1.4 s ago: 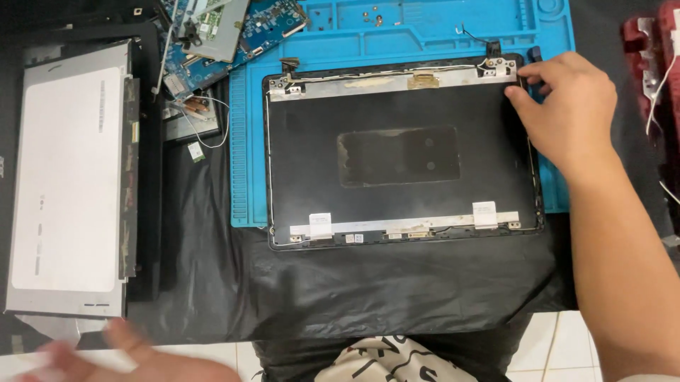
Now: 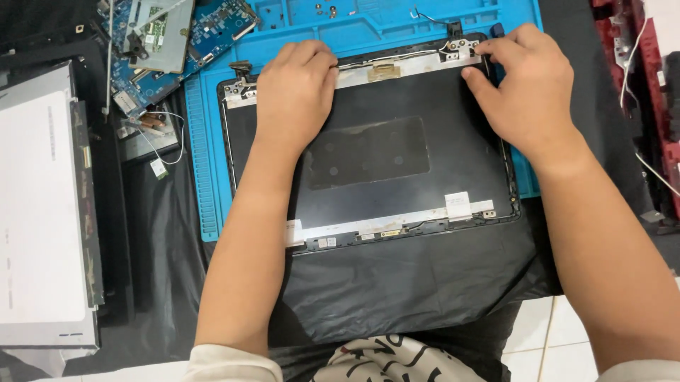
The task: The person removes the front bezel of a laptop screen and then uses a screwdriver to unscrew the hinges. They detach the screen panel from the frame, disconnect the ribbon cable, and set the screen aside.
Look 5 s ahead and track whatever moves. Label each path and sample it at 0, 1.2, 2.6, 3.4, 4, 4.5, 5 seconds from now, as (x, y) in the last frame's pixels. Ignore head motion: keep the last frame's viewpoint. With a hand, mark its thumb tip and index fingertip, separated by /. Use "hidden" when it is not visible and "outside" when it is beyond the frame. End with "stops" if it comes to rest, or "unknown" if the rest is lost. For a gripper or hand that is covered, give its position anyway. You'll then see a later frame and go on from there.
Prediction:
thin black and white antenna wires: (433, 20) (433, 20) (433, 20) (452, 18) (437, 30) stops
left hand: (332, 68)/(331, 67) (246, 46)/(250, 22) (495, 302)/(505, 263) (486, 349)/(533, 319) (505, 272)/(501, 242) (448, 171)/(441, 117) (449, 171)/(441, 118)
right hand: (472, 73)/(483, 56) (482, 65)/(482, 46) (464, 59)/(467, 38) (461, 26)/(466, 31) (462, 16)/(463, 18) (455, 34)/(453, 18) (445, 65)/(444, 43)

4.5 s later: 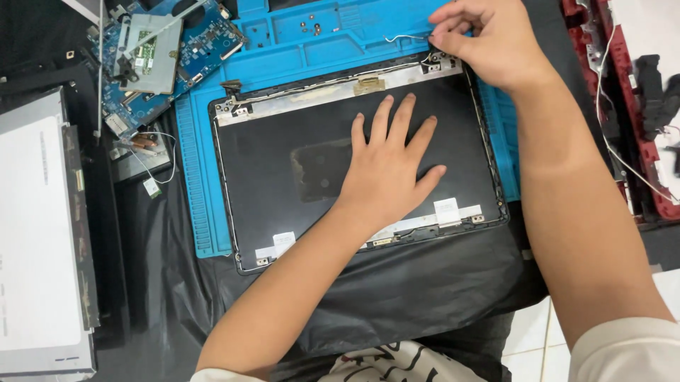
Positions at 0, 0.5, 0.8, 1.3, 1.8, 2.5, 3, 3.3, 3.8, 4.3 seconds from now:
display ribbon cable with taped connector: (306, 88) (306, 88) (306, 88) (306, 88) (291, 96) (275, 98) (289, 99) (296, 98) (299, 93) (318, 83)
thin black and white antenna wires: (420, 37) (420, 39) (422, 37) (389, 43) hidden hidden (389, 52) stops
left hand: (441, 172)/(430, 120) (441, 171)/(430, 121) (440, 170)/(429, 119) (316, 115)/(322, 79) (218, 89)/(225, 78) (211, 55)/(216, 67) (218, 72)/(225, 78) (285, 102)/(274, 89) (283, 90)/(286, 95) (304, 87)/(300, 88)
right hand: (438, 41)/(436, 26) (431, 71)/(429, 50) (430, 54)/(431, 43) (402, 78)/(399, 60) (416, 81)/(410, 65) (410, 81)/(403, 71) (406, 82)/(396, 76) (401, 81)/(394, 74) stops

